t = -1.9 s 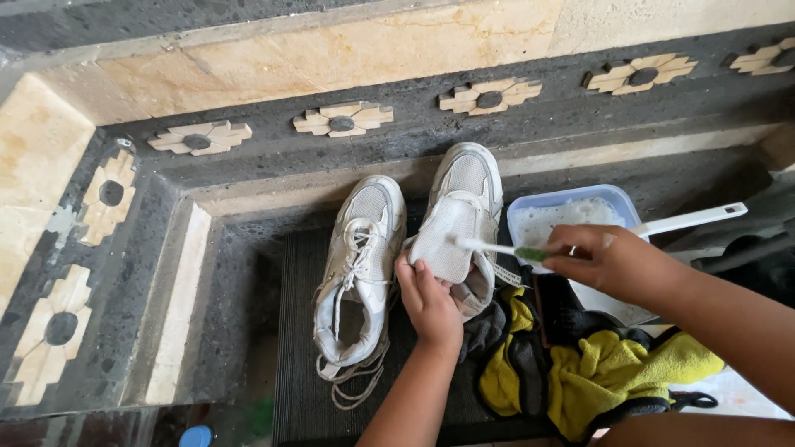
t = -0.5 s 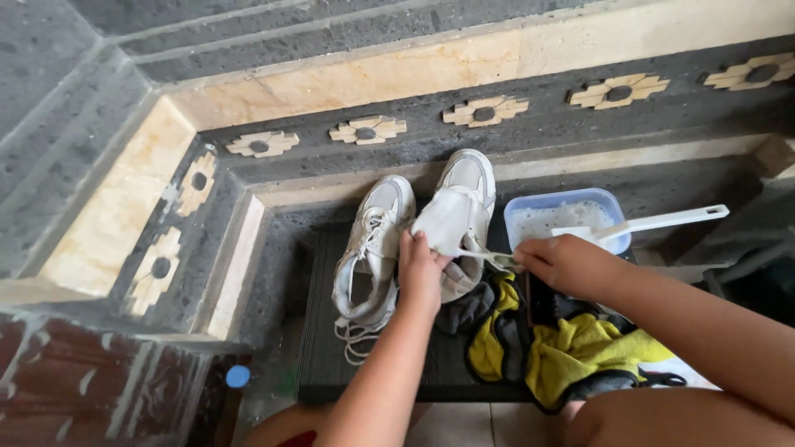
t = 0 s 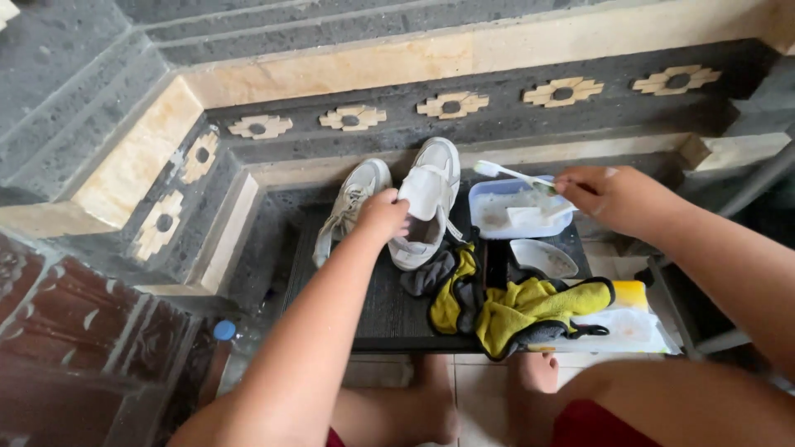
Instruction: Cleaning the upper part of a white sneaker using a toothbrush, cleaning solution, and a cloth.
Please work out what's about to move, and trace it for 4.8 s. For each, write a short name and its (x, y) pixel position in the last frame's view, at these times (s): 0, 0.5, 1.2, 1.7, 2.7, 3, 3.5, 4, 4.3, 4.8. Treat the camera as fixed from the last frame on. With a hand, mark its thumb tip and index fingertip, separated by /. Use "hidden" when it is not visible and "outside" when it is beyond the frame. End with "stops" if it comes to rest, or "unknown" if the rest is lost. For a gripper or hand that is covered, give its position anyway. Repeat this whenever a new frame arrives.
white sneaker without laces: (425, 202) (429, 197) (420, 191) (420, 200) (445, 206) (448, 204) stops
white and green toothbrush: (537, 183) (526, 212) (497, 221) (487, 188) (465, 228) (461, 231) (459, 233) (460, 237) (456, 240) (465, 228)
left hand: (407, 203)/(400, 198) (411, 167)/(414, 170) (403, 208)/(410, 200) (407, 213)/(407, 209) (419, 219)/(429, 207) stops
right hand: (557, 187)/(556, 182) (538, 220)/(528, 202) (515, 243)/(501, 228) (508, 211)/(499, 186) (482, 252)/(471, 225) (483, 252)/(468, 228) (481, 252)/(467, 234) (482, 251)/(468, 232) (481, 254)/(468, 231) (487, 251)/(473, 231)

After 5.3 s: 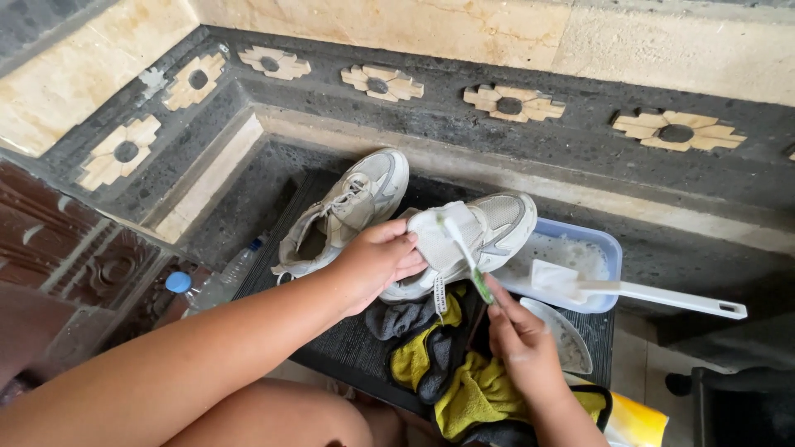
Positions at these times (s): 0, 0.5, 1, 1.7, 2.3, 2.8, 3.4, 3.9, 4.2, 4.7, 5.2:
white sneaker without laces: (462, 242) (465, 245) (463, 243) (419, 237) (423, 236) stops
white and green toothbrush: (476, 273) (478, 276) (470, 276) (570, 253) (557, 255) (550, 255) (548, 256) (550, 256) (548, 257) (545, 256) (553, 255)
left hand: (417, 239)/(433, 226) (420, 238)/(433, 223) (412, 233)/(425, 219) (390, 221)/(377, 184) (397, 223)/(404, 185) (410, 263)/(403, 251) (420, 261)/(433, 240) (425, 277)/(424, 251) (427, 268)/(430, 249) (425, 275)/(435, 245) (427, 275)/(442, 234)
right hand: (490, 316)/(482, 280) (490, 320)/(483, 290) (485, 315)/(481, 282) (545, 310)/(583, 270) (547, 309)/(568, 273) (544, 309)/(561, 273) (543, 308)/(560, 274) (546, 308)/(560, 274) (546, 307)/(560, 275) (543, 309)/(558, 276) (549, 310)/(550, 278)

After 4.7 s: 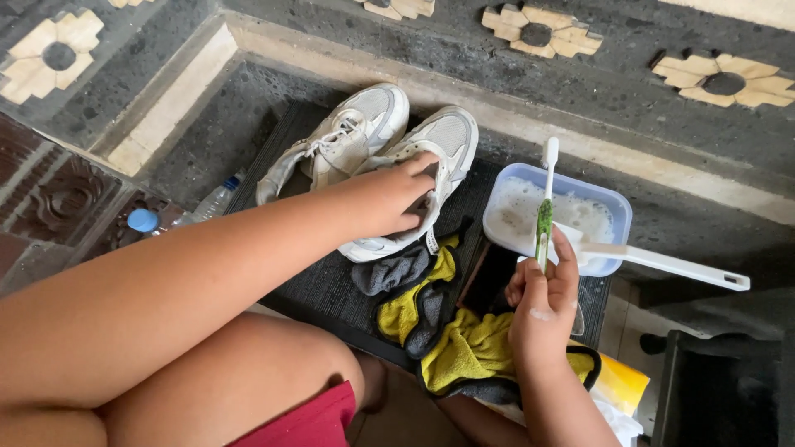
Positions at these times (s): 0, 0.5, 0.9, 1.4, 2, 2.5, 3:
white and green toothbrush: (545, 210) (555, 209) (549, 212) (544, 216) (543, 215) (528, 219) (513, 227)
left hand: (414, 223)/(427, 191) (416, 223)/(435, 179) (416, 174)/(421, 169) (370, 172)/(405, 155) (381, 169)/(384, 167) (387, 174)/(416, 150) (432, 208)/(394, 197)
right hand: (536, 265)/(556, 232) (542, 266)/(548, 233) (530, 268)/(533, 239) (527, 274)/(530, 242) (527, 274)/(529, 242) (515, 283)/(516, 247) (508, 266)/(502, 245)

